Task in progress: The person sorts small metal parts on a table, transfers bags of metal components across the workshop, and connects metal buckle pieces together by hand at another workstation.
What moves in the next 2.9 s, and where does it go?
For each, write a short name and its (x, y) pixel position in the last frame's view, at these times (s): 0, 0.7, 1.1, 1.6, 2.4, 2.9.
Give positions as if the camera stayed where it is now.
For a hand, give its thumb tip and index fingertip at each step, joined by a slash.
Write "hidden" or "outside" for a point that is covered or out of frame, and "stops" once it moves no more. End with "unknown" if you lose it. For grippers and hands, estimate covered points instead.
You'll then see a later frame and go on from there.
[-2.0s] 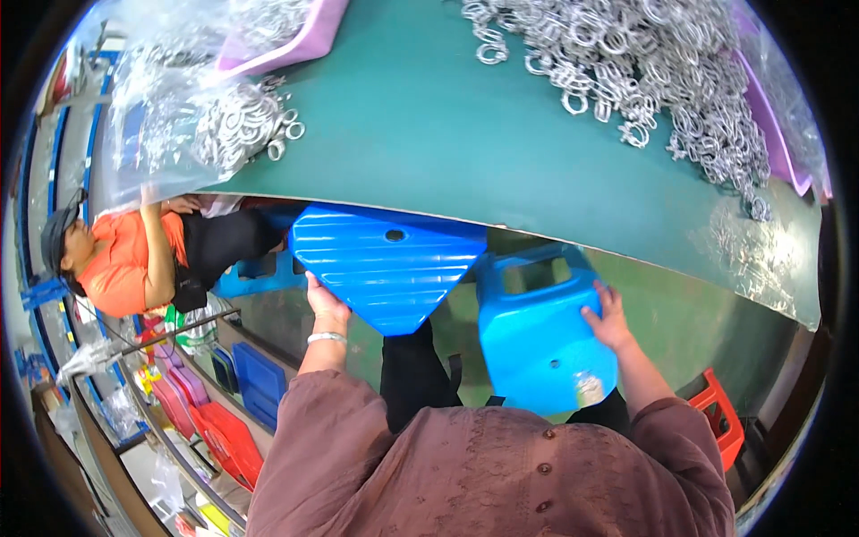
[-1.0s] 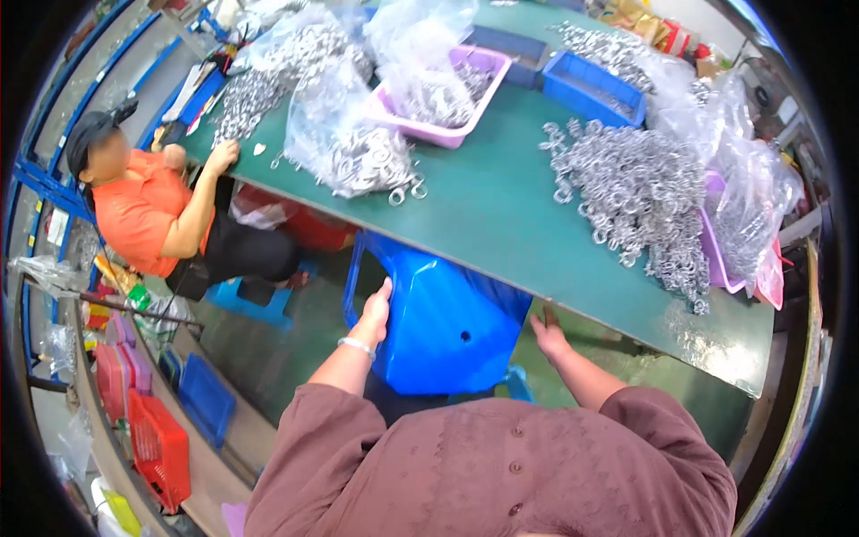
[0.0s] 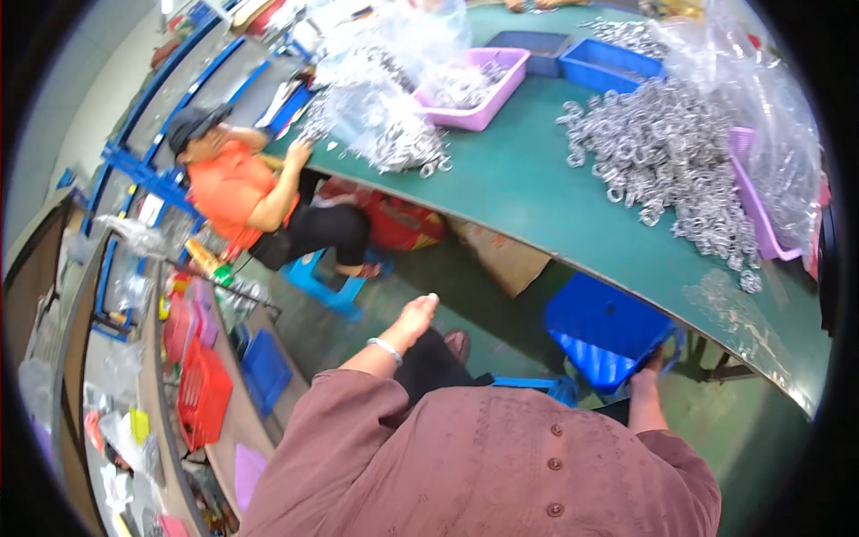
dark blue plastic stool: (611, 332) (644, 318) (646, 321) hidden hidden hidden
left hand: (436, 298)/(439, 306) (377, 360)/(383, 368) (400, 389)/(408, 398) (405, 409)/(410, 419) (428, 384)/(430, 392) (439, 372)/(440, 380)
right hand: (663, 343)/(647, 334) (655, 300)/(638, 299) (642, 323)/(640, 330) (598, 278)/(598, 269) (581, 220)/(582, 215) (570, 248)/(567, 228)

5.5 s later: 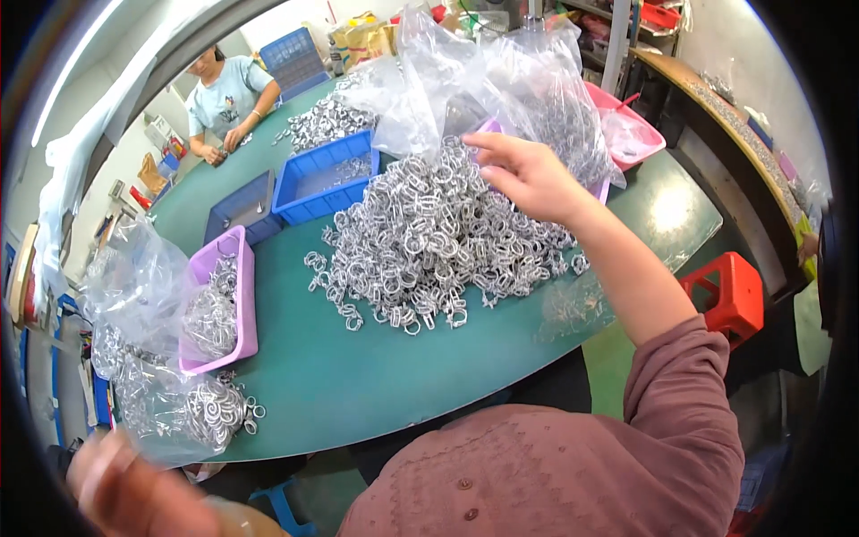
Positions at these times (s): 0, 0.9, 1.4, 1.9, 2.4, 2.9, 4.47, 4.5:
silver metal ring clasp: hidden hidden hidden (416, 164) (374, 273) (313, 353) (322, 368) (322, 368)
right hand: (489, 166)/(467, 141) (422, 178)/(434, 173) (430, 188)/(438, 184) (421, 159)/(417, 163) (389, 258)/(380, 265) (324, 341)/(317, 348) (341, 369)/(324, 349) (342, 369)/(325, 348)

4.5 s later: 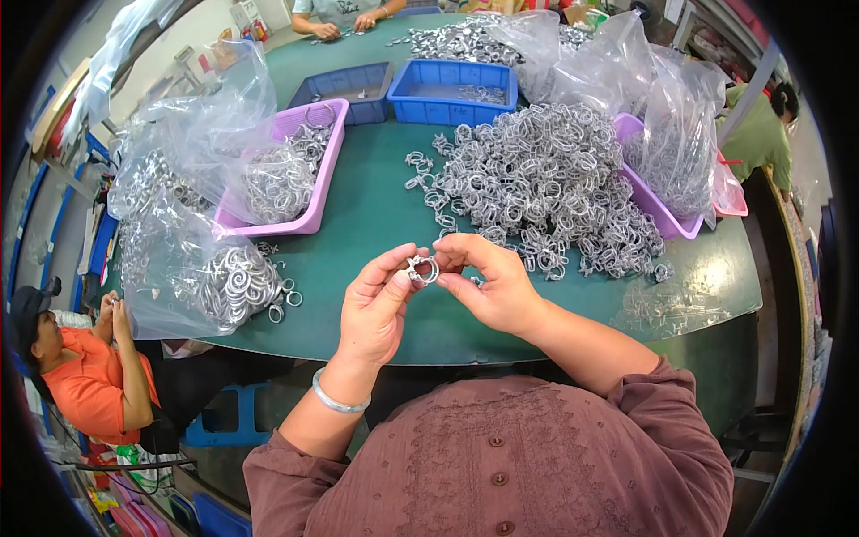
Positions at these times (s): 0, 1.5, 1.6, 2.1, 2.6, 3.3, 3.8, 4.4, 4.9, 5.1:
silver metal ring clasp: (423, 270) (416, 281) (418, 278) (422, 275) (419, 278) (414, 287) (407, 285) (403, 288) (436, 327) (416, 308)
silver metal ring clasp: (483, 299) (483, 299) (483, 299) (483, 299) (483, 299) (483, 299) (483, 299) (473, 292) (447, 301) (441, 297)
left hand: (404, 275)/(410, 249) (391, 274)/(403, 279) (388, 275)/(402, 280) (401, 287)/(404, 279) (408, 290)/(402, 278) (401, 293)/(404, 268) (390, 288)/(403, 265) (384, 282)/(403, 268) (436, 301)/(452, 300) (445, 307)/(442, 295)
right hand: (444, 280)/(439, 248) (430, 282)/(425, 281) (433, 276)/(428, 281) (441, 270)/(434, 278) (437, 275)/(431, 282) (447, 294)/(438, 279) (487, 268)/(480, 259) (481, 301)/(479, 276) (460, 308)/(452, 277) (460, 307)/(450, 279)

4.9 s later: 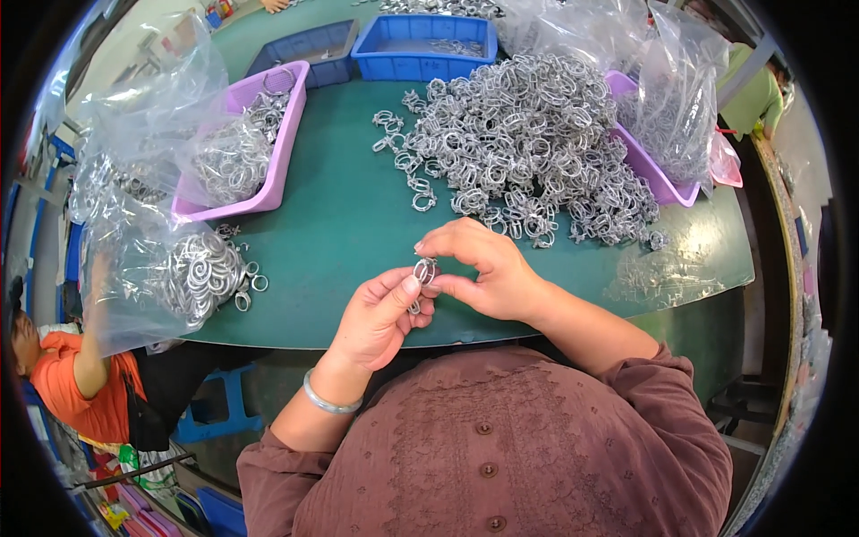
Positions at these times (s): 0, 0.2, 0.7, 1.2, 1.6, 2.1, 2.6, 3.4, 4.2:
silver metal ring clasp: (413, 306) (389, 287) (384, 288) (385, 291) (386, 293) (387, 291) (383, 300) (357, 300) (325, 316)
silver metal ring clasp: (425, 273) (417, 269) (416, 270) (419, 270) (419, 271) (419, 270) (387, 263) (348, 264) (308, 286)
left hand: (411, 278)/(430, 275) (422, 284)/(419, 270) (423, 286)/(407, 268) (425, 288)/(406, 271) (429, 289)/(405, 276) (425, 287)/(407, 274) (371, 268)/(395, 268) (324, 261)/(366, 271) (291, 274)/(326, 302)
right hand: (439, 283)/(428, 250) (439, 283)/(426, 253) (438, 278)/(422, 252) (438, 272)/(421, 254) (439, 270)/(422, 253) (440, 271)/(421, 254) (435, 274)/(414, 249) (419, 273)/(401, 255) (404, 280)/(388, 263)

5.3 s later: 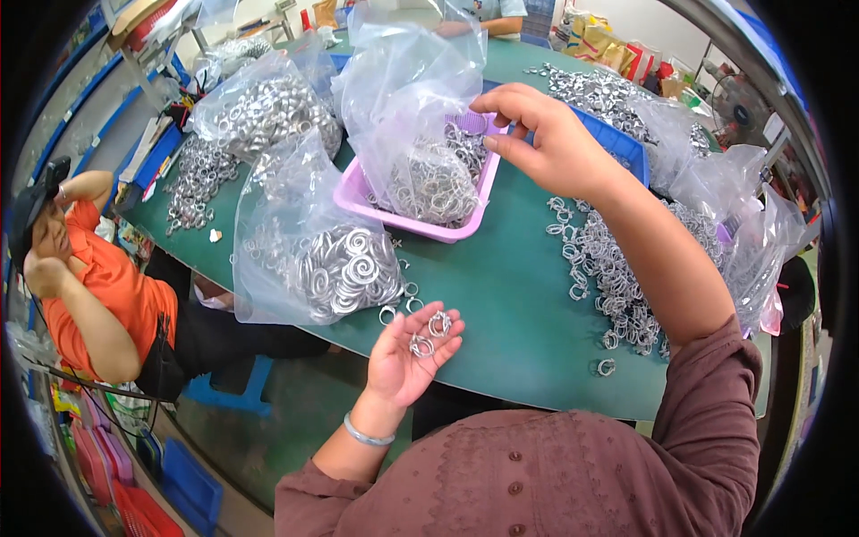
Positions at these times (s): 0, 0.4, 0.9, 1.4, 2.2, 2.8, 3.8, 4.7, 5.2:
silver metal ring clasp: (421, 346) (408, 341) (423, 343) (553, 380) (604, 411) (608, 366) (551, 290) (546, 292) hidden
silver metal ring clasp: (439, 324) (427, 309) (444, 311) (558, 376) (607, 408) (612, 363) (555, 290) (550, 290) hidden
silver metal ring clasp: (607, 367) (607, 367) (607, 367) (607, 367) (627, 385) (631, 355) (570, 291) (570, 293) (578, 255)
left hand: (398, 314)/(439, 305) (360, 304)/(421, 286) (380, 305)/(441, 291) (557, 364)/(565, 358) (621, 379)/(621, 386) (622, 371)/(627, 357) (569, 306)/(570, 289) (567, 310)/(570, 292) (577, 267)/(577, 256)
right hand: (495, 142)/(479, 110) (499, 181)/(485, 152) (545, 226)/(535, 204) (605, 379)/(613, 352) (631, 392)/(637, 373) (641, 361)/(639, 348) (671, 383)/(685, 373) (664, 396)/(682, 369) (673, 372)/(697, 358)

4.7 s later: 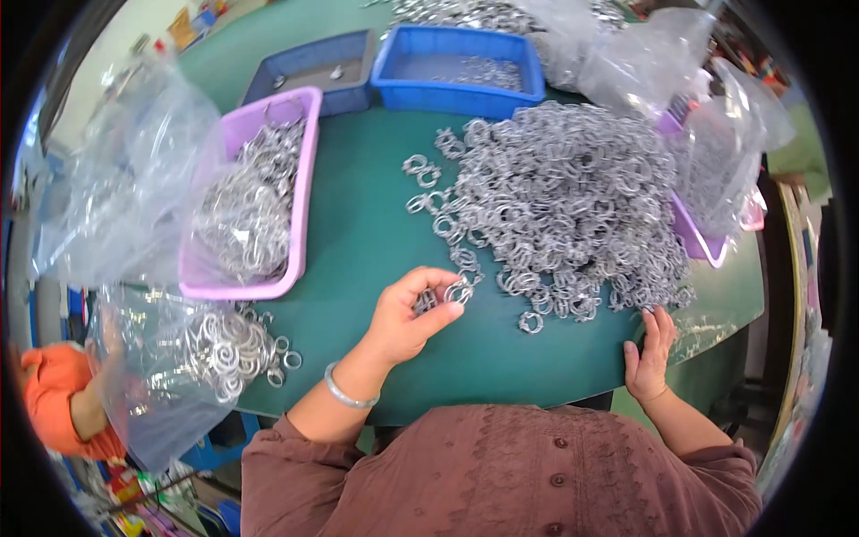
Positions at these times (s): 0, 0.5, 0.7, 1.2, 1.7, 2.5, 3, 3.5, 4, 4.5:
silver metal ring clasp: (459, 291) (442, 259) (429, 253) (441, 294) (417, 283) (404, 300) (414, 301) (382, 275) (415, 281) (423, 285)
clear plastic bag: (651, 60) (651, 60) (651, 60) (651, 60) (651, 60) (703, 92) (764, 190) hidden (750, 169) (790, 183)
left hand: (459, 316)/(459, 290) (440, 280)/(441, 258) (425, 273)/(426, 255) (437, 304)/(438, 288) (417, 299)/(417, 276) (403, 316)/(402, 292) (412, 315)/(413, 293) (379, 281)/(375, 265) (413, 293)/(407, 272) (418, 298)/(418, 275)
right hand: (632, 348)/(648, 316) (637, 323)/(665, 302) (630, 312)/(661, 297) (624, 324)/(655, 310) (627, 336)/(656, 319) (722, 92)/(720, 97) (759, 211)/(756, 202) (799, 220)/(797, 215) (731, 215)/(727, 203) (755, 223)/(775, 201)

